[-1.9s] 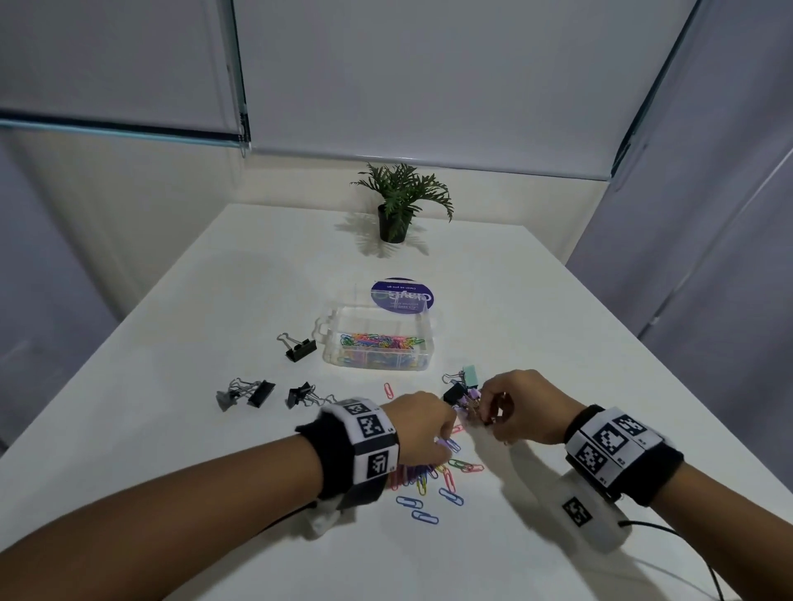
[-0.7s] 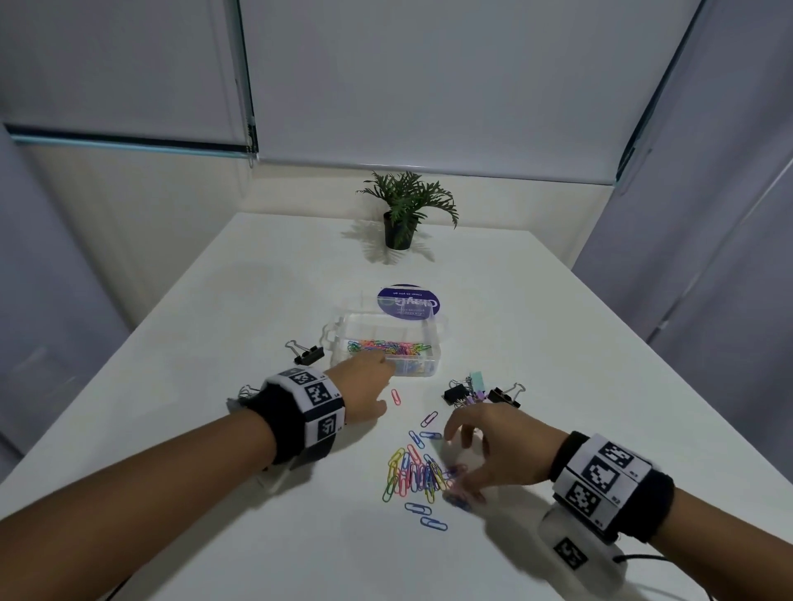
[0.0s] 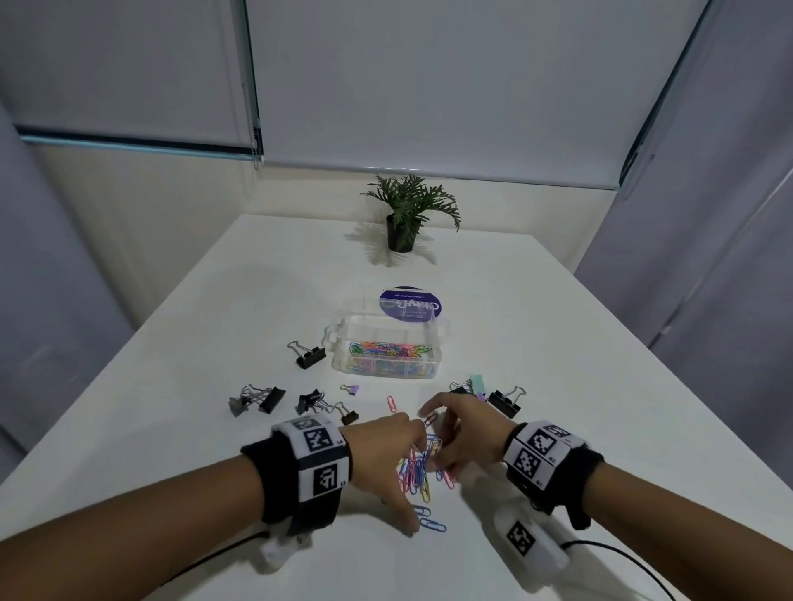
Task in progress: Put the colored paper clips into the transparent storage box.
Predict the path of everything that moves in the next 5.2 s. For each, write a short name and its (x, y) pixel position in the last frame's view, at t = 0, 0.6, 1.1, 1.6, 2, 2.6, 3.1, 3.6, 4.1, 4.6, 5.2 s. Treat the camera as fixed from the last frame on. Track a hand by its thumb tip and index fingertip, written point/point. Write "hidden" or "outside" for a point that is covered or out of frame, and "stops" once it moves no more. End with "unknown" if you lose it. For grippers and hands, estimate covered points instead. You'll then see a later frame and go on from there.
bunch of colored paper clips: (419, 468) (420, 462) (418, 431) (412, 426) (403, 427) (412, 349) (386, 347) stops
left hand: (423, 519)/(425, 444) (399, 549)/(393, 549) (406, 447)/(409, 425) (411, 423)/(416, 395) (404, 444)/(404, 389) (404, 464)/(419, 444) (394, 447)/(407, 453) (386, 454)/(400, 451) (385, 364)/(393, 360) (376, 346)/(387, 351) (375, 464)/(390, 441)
right hand: (427, 470)/(418, 418) (464, 532)/(457, 534) (451, 439)/(442, 431) (409, 455)/(411, 408) (411, 450)/(408, 438) (424, 365)/(422, 364) (424, 343)/(408, 344) (436, 484)/(430, 421) (423, 473)/(420, 456) (423, 465)/(422, 451) (419, 478)/(402, 449)

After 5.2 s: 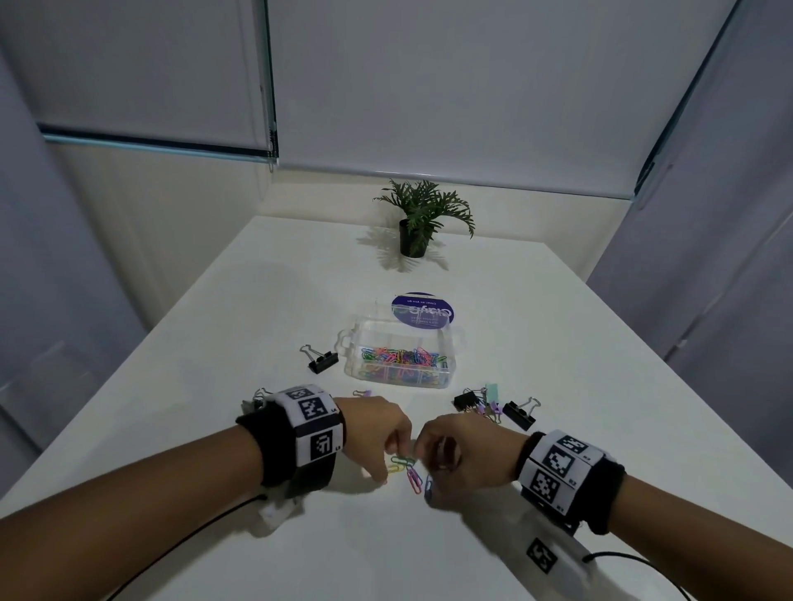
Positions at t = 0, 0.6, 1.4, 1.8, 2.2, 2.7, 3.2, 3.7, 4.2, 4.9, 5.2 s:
left hand: (389, 475)/(403, 450) (410, 488)/(416, 452) (408, 513)/(406, 482) (423, 481)/(424, 472) (447, 488)/(457, 451) (430, 472)/(437, 472) (417, 470)/(436, 445) (420, 482)/(422, 466) (406, 471)/(404, 471) (408, 474)/(406, 468) (426, 475)/(438, 458)
right hand: (434, 491)/(416, 459) (426, 490)/(417, 467) (429, 507)/(419, 490) (446, 442)/(447, 435) (446, 350)/(441, 348) (453, 369)/(443, 364) (440, 497)/(441, 466) (437, 487)/(429, 478) (456, 473)/(452, 471) (457, 502)/(448, 501) (471, 486)/(461, 485)

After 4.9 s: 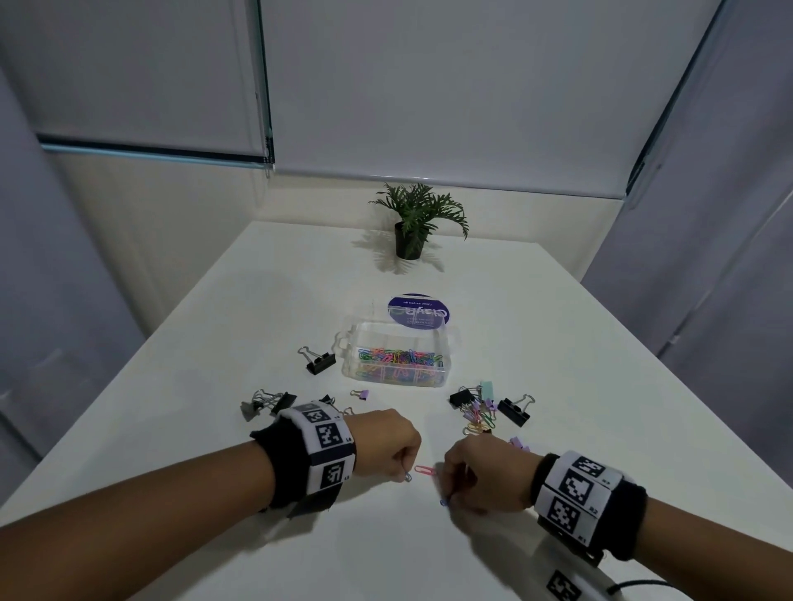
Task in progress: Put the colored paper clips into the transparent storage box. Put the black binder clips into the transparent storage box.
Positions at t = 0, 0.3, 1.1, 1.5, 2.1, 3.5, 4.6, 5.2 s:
large black binder clip: (513, 413) (513, 413) hidden hidden (507, 411) (535, 413) stops
left hand: (405, 470)/(403, 464) (422, 470)/(434, 453) (414, 475)/(416, 469) (411, 472)/(412, 470) (402, 454)/(402, 471) (407, 347)/(422, 342) (468, 411)/(457, 405) (457, 414)/(436, 421)
right hand: (453, 495)/(444, 495) (467, 479)/(457, 479) (466, 361)/(457, 357) (471, 423)/(483, 416) (487, 388)/(491, 395) (480, 392)/(483, 383) (502, 407)/(509, 408) (485, 423)/(485, 411)

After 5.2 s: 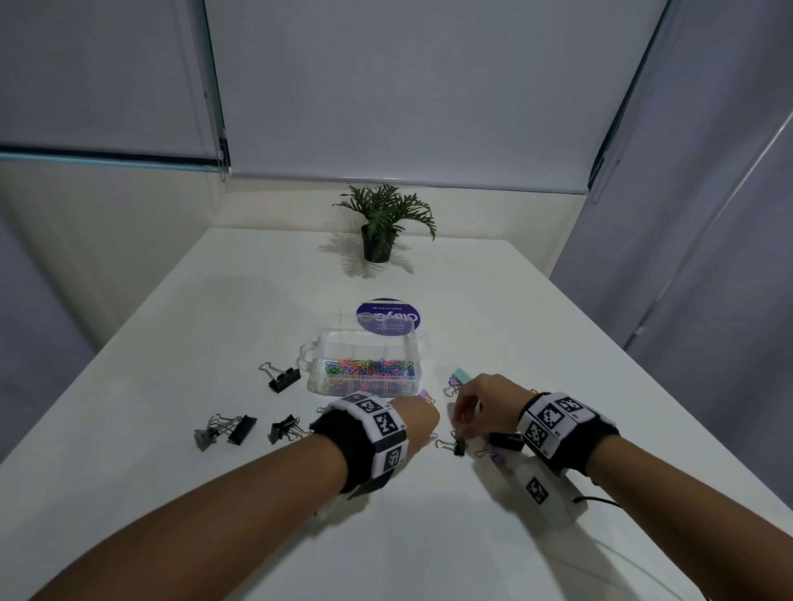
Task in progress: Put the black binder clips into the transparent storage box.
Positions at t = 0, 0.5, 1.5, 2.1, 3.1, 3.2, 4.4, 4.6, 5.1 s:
large black binder clip: (504, 441) (504, 441) (504, 441) (504, 441) (504, 441) (504, 441) (504, 441) (504, 441) (497, 484)
black binder clip: hidden (512, 392) hidden hidden (514, 390) (511, 396) hidden hidden (503, 424)
mint green binder clip: (462, 377) (462, 377) (462, 377) hidden (446, 434) (441, 435) (401, 435) stops
left hand: (429, 426)/(408, 435) (413, 384)/(409, 388) (382, 362)/(379, 356) (393, 382)/(394, 384) (431, 483)/(454, 425) (427, 478)/(438, 415) (330, 548)/(361, 465) (345, 528)/(358, 436) (270, 520)/(272, 401)
right hand: (458, 433)/(458, 420) (463, 449)/(457, 439) (448, 444)/(445, 444) (447, 357)/(440, 346) (506, 392)/(502, 385) (505, 399)/(501, 393) (415, 356)/(412, 359) (398, 350)/(401, 356) (506, 493)/(495, 414)

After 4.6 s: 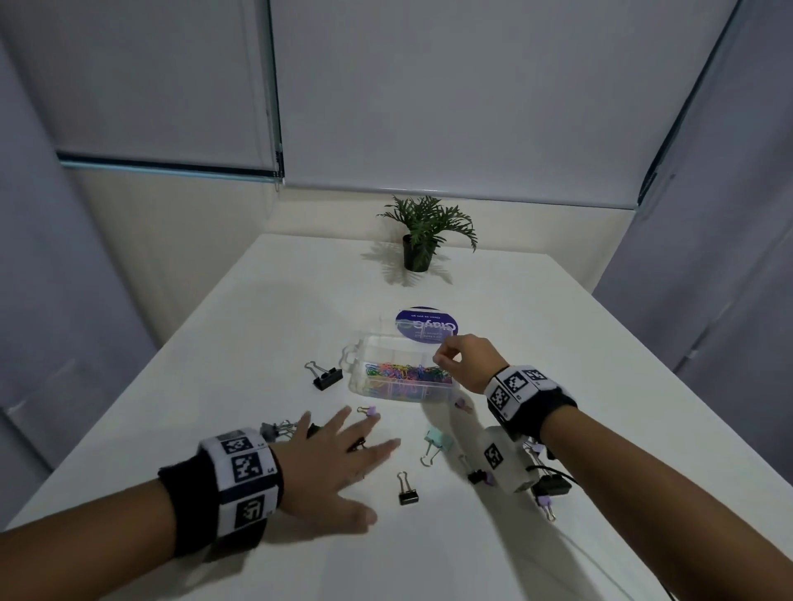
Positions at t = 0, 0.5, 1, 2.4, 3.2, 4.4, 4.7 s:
large black binder clip: (306, 427) (306, 427) (334, 470) (372, 505) hidden hidden hidden
black binder clip: (348, 441) (348, 441) (348, 441) (379, 458) (369, 468) (389, 313) (385, 318)
large black binder clip: (553, 486) (542, 489) (485, 491) (415, 469) (432, 434) hidden hidden
black binder clip: hidden (542, 437) (494, 461) (421, 448) hidden (406, 324) (412, 336)
small black binder clip: (477, 477) (477, 477) (456, 471) hidden hidden hidden hidden
mint green binder clip: (437, 439) (437, 439) (437, 439) (408, 431) (393, 436) stops
small purple binder clip: (460, 403) (460, 403) (460, 403) (460, 403) (415, 411) (418, 421) (418, 421)
left hand: (384, 523)/(397, 437) (313, 507)/(317, 397) (317, 463)/(366, 409) (387, 484)/(390, 438) (372, 491)/(379, 468) (388, 328)/(393, 320) (382, 330)/(388, 319)
right hand: (437, 357)/(440, 363) (544, 507)/(533, 428) (489, 498)/(456, 448) (407, 497)/(394, 429) (420, 465)/(426, 441) (410, 322)/(406, 320) (432, 336)/(430, 323)

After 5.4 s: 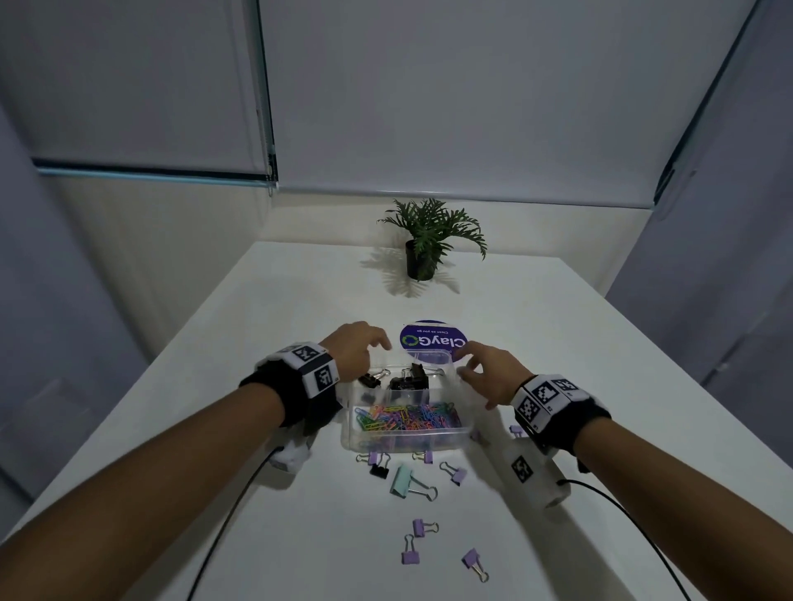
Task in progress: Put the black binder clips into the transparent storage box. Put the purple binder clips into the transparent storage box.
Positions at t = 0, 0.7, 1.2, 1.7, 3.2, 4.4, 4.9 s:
large black binder clip: hidden (327, 447) (385, 497) (386, 536) (476, 443) (412, 379) (412, 379)
mint green binder clip: (401, 481) (401, 481) (407, 488) (425, 380) stops
small purple binder clip: (515, 430) hidden hidden (449, 480) hidden (445, 474) (449, 476)
small purple binder clip: (410, 556) (410, 556) (410, 556) (410, 556) (421, 574) (409, 539) (369, 556)
left hand: (358, 349)/(387, 344) (334, 475)/(334, 445) (403, 538)/(388, 457) (376, 586)/(382, 468) (426, 587)/(433, 480) (393, 525)/(402, 516) (385, 525)/(392, 516)
right hand: (462, 368)/(457, 358) (478, 475)/(468, 473) (424, 499)/(439, 495) (482, 583)/(452, 473) (460, 461)/(463, 468) (453, 371)/(437, 366) (454, 569)/(430, 469)

